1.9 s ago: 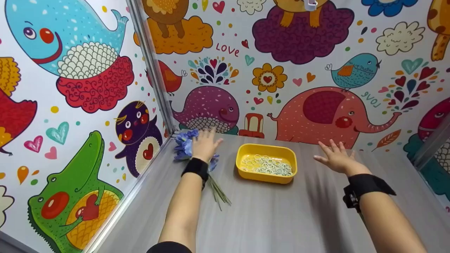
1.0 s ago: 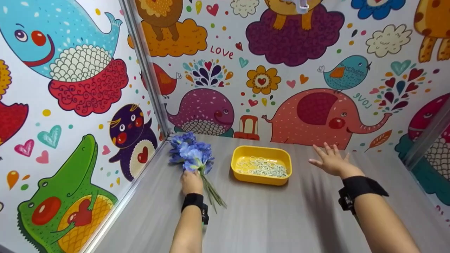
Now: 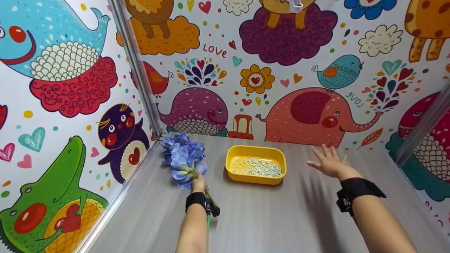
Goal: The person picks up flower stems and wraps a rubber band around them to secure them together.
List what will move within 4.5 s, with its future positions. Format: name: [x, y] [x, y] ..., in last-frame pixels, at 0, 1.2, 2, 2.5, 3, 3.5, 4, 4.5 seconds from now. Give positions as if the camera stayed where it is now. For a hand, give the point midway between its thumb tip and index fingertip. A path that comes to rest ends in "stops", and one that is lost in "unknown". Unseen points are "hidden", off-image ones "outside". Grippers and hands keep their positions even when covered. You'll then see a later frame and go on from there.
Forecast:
bunch of blue flowers: [190, 167] [198, 165] [193, 177] [189, 180] [188, 184] [190, 184] stops
left hand: [201, 178] [208, 178] [211, 193] [210, 201] [212, 204] [215, 208] stops

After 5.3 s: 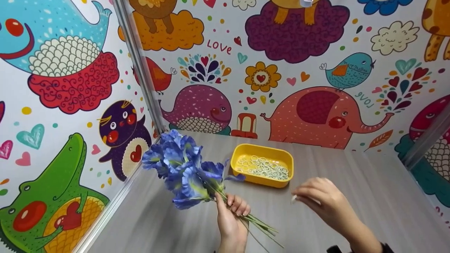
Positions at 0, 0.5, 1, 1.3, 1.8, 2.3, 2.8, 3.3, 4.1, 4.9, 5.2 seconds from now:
bunch of blue flowers: [198, 180] [200, 177] [204, 176] [206, 176] [210, 177] [214, 178] [220, 179] [213, 181] [207, 179] [211, 177] [213, 175]
white rubber band: [293, 199] [290, 234] [285, 235] [279, 232] [270, 225] [264, 222] [274, 212] [270, 212] [267, 219] [268, 214] [268, 207]
left hand: [221, 200] [224, 199] [227, 200] [229, 202] [233, 203] [238, 205] [242, 207] [235, 202] [236, 194] [241, 194] [243, 193]
right hand: [294, 200] [290, 233] [284, 234] [279, 231] [271, 226] [262, 216] [276, 192] [274, 204] [269, 236] [273, 223] [278, 211]

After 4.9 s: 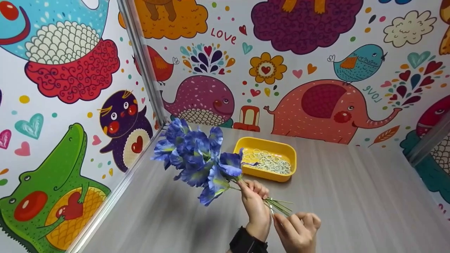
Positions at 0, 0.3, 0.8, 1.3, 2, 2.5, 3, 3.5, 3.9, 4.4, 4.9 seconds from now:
bunch of blue flowers: [213, 170] [215, 169] [232, 171] [235, 170] [228, 168] [220, 171] [222, 164] [230, 161] [241, 158] [238, 158] [233, 165]
white rubber band: [271, 209] [271, 202] [282, 207] [287, 201] [274, 201] [275, 204] [281, 210] [285, 207] [290, 205] [287, 203] [283, 205]
left hand: [244, 188] [246, 187] [258, 192] [256, 195] [247, 186] [245, 185] [253, 187] [261, 188] [264, 189] [257, 184] [253, 185]
right hand: [277, 218] [282, 206] [291, 190] [297, 182] [282, 203] [278, 225] [286, 228] [299, 204] [304, 192] [295, 197] [291, 211]

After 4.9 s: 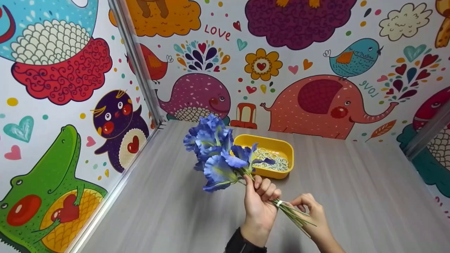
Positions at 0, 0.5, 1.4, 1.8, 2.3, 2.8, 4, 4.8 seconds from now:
bunch of blue flowers: [229, 164] [230, 162] [223, 158] [228, 159] [244, 158] [240, 161] [232, 154] [203, 139]
white rubber band: [280, 203] [289, 206] [286, 210] [286, 211] [288, 216] [285, 216] [270, 209] [226, 186]
left hand: [250, 184] [252, 186] [246, 184] [249, 184] [263, 192] [259, 192] [248, 184] [214, 165]
right hand: [288, 209] [305, 209] [308, 219] [307, 217] [297, 203] [291, 213] [300, 191] [353, 160]

